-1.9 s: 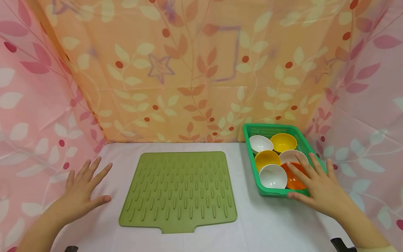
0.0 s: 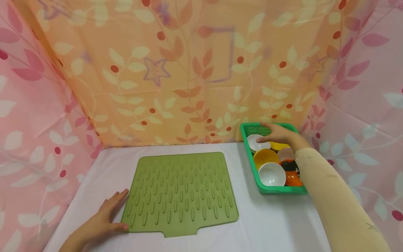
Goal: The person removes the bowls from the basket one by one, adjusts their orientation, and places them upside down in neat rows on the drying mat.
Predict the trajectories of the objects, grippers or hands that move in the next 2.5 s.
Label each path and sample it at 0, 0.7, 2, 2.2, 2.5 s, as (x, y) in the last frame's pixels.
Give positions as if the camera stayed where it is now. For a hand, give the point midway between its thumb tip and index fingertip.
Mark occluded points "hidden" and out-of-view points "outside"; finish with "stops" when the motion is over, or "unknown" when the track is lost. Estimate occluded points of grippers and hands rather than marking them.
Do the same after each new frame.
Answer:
small white bowl: (258, 143) (256, 142) (258, 134) (259, 132) (260, 131)
right hand: (258, 132) (256, 141) (259, 135) (260, 133) (260, 131)

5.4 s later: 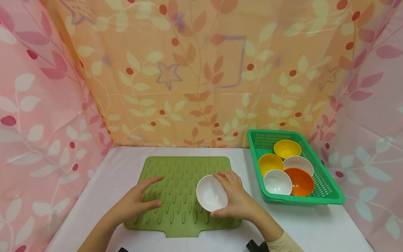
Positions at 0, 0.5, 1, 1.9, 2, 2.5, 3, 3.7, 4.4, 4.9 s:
small white bowl: (212, 193) (211, 193) (206, 197) (200, 198) (199, 197) (200, 199) (198, 198) (191, 194) (164, 169) (158, 163)
left hand: (161, 192) (190, 195) (194, 200) (189, 198) (189, 198) (192, 207) (192, 207) (184, 195) (158, 171) (152, 165)
right hand: (211, 196) (210, 196) (205, 201) (202, 195) (204, 193) (205, 198) (202, 200) (194, 195) (169, 170) (162, 164)

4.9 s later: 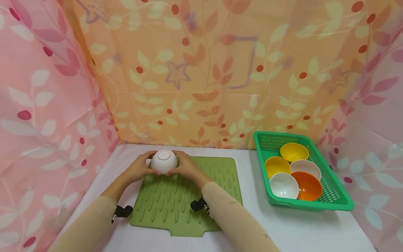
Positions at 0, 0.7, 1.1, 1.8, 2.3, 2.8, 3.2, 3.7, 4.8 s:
right hand: (167, 162) (166, 167) (166, 167) (166, 166) (180, 157) (242, 162) (284, 177) (286, 183) (284, 187)

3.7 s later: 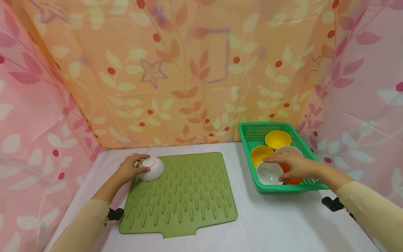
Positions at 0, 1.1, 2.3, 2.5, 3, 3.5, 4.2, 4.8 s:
white bowl: (269, 174) (270, 174) (270, 160) (266, 157) (245, 162) (216, 184) (204, 195) (205, 192)
left hand: (148, 164) (148, 163) (148, 163) (148, 164) (148, 164) (147, 164) (147, 163) (161, 171)
right hand: (272, 171) (270, 176) (269, 162) (265, 158) (244, 164) (216, 185) (204, 197) (204, 194)

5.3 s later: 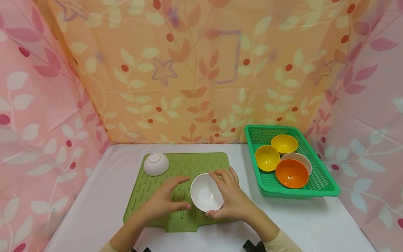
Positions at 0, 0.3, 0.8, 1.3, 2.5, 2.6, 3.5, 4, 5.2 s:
white bowl: (207, 193) (206, 193) (203, 193) (202, 190) (203, 188) (203, 187) (199, 193) (196, 184) (182, 160)
left hand: (190, 193) (193, 196) (192, 196) (190, 191) (193, 197) (192, 195) (189, 192) (187, 184) (176, 159)
right hand: (206, 195) (205, 196) (203, 196) (203, 193) (206, 188) (206, 188) (203, 193) (200, 184) (184, 161)

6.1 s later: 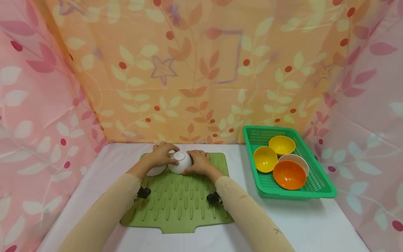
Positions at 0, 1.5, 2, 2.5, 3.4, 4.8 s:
yellow bowl: (265, 159) (265, 159) (265, 159) (267, 157) (261, 150) (256, 143)
right hand: (183, 162) (246, 148) (267, 155) (269, 156) (262, 152) (254, 146)

